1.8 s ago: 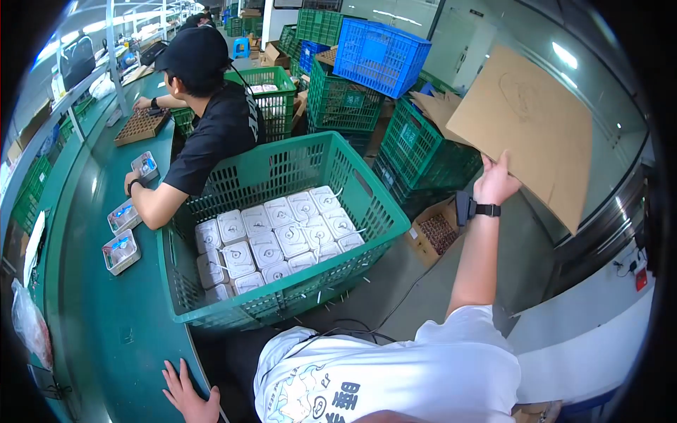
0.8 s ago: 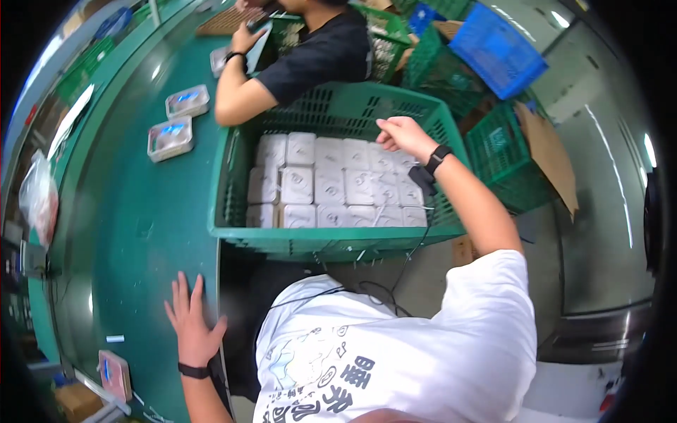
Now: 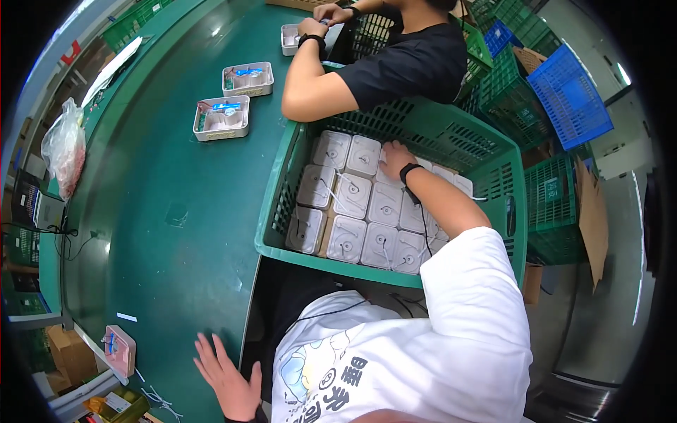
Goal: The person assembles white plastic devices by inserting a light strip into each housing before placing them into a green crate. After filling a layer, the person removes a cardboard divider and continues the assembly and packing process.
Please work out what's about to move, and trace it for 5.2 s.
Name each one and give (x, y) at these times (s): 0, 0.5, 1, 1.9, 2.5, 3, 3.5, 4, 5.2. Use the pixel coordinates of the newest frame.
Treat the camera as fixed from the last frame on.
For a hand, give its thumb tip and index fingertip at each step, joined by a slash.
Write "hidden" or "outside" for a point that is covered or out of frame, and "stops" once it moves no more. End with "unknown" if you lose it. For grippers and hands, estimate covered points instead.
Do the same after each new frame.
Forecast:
white square plastic device: (364, 155) (364, 155) (364, 155) (364, 155) (360, 153) (400, 144) (156, 278) (166, 279) (182, 317)
white square plastic device: (389, 169) (389, 169) (389, 169) (389, 169) (412, 173) (439, 178) (224, 275) (206, 305) (177, 375)
left hand: (253, 368)/(217, 337) (236, 373)/(211, 349) (235, 371)/(209, 348) (236, 370)/(210, 348) (239, 372)/(214, 352) (248, 364)/(214, 348) (245, 358)/(219, 343) (240, 338)/(217, 329) (208, 347)/(195, 336)
right hand: (381, 163)/(384, 148) (404, 164)/(404, 156) (398, 217)/(398, 210) (412, 206)/(412, 191) (366, 151)/(373, 143) (419, 141)/(425, 137) (163, 252)/(170, 236) (163, 258)/(156, 235) (338, 136)/(344, 126)

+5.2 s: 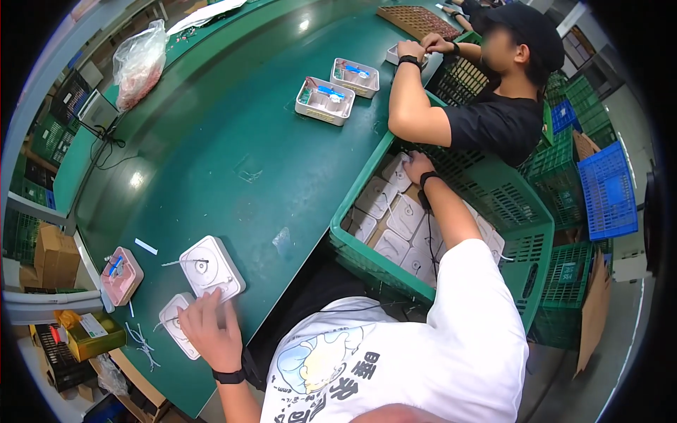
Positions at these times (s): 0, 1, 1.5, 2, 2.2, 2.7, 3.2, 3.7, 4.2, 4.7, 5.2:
white square plastic device: (212, 269) (212, 269) (211, 268) (212, 270) (211, 272) (206, 273) (187, 302) (184, 308) (175, 310) stops
white square plastic device: (182, 324) (182, 325) (182, 323) (183, 326) (183, 326) (181, 327) (181, 344) (182, 348) (172, 343) stops
white square plastic device: (398, 171) (408, 172) (391, 178) (381, 192) (383, 199) (411, 178) (237, 243) (217, 250) (240, 203) (246, 204) (246, 205)
white square plastic device: (376, 197) (376, 197) (376, 197) (393, 199) (403, 200) (432, 204) (236, 269) (222, 273) (224, 265) stops
left hand: (224, 307)/(216, 292) (226, 306)/(216, 292) (227, 307)/(216, 291) (233, 304)/(218, 291) (232, 305)/(217, 290) (237, 304)/(222, 289) (218, 316)/(208, 306) (221, 323)/(207, 311) (249, 288)/(228, 264) (228, 199)/(218, 188) (235, 198)/(229, 188)
right hand: (403, 160)/(410, 153) (399, 178)/(425, 165) (384, 179)/(395, 168) (372, 187)/(371, 189) (377, 196)/(382, 189) (440, 208)/(423, 149) (214, 253)/(218, 236) (246, 269)/(188, 202) (249, 205)/(222, 164) (249, 186)/(245, 176) (249, 194)/(246, 187)

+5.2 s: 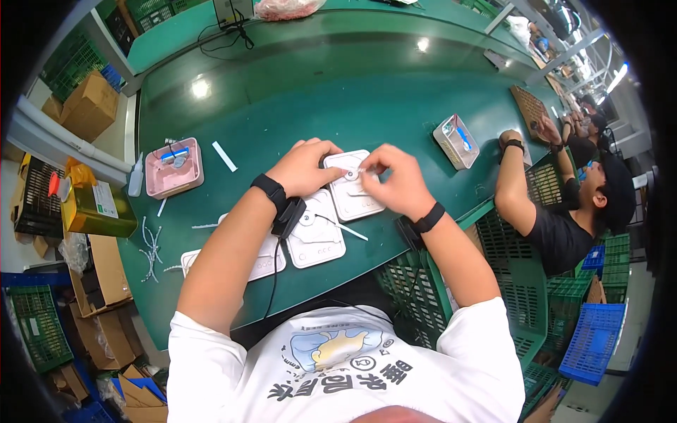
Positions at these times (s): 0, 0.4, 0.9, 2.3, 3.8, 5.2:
white square plastic device: (354, 185) (352, 186) (344, 159) (356, 181) (354, 184) (353, 185)
left hand: (346, 172)/(338, 157) (343, 173)/(335, 157) (413, 255)/(417, 238) (425, 407)/(425, 366) (339, 184)/(336, 161) (338, 185)/(335, 163)

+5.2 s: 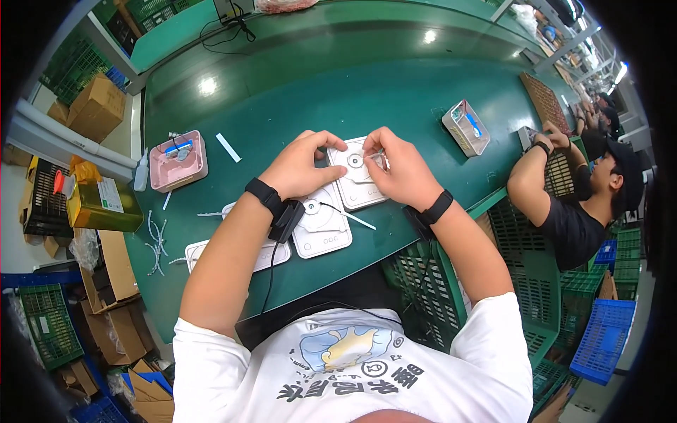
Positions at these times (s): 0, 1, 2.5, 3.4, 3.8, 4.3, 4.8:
white square plastic device: (360, 173) (358, 175) (360, 177) (359, 177) (355, 164) (351, 167) (355, 156)
left hand: (345, 173)/(342, 152) (332, 158)/(324, 152) (346, 210)/(351, 150) (354, 208)/(357, 177) (340, 189)/(351, 156) (358, 152)/(352, 132) (354, 151)/(354, 136)
right hand: (367, 160)/(368, 145) (378, 167)/(360, 147) (368, 175)/(367, 165) (360, 168)/(361, 157) (363, 157)/(365, 149) (366, 157)/(369, 149) (371, 152)/(385, 151)

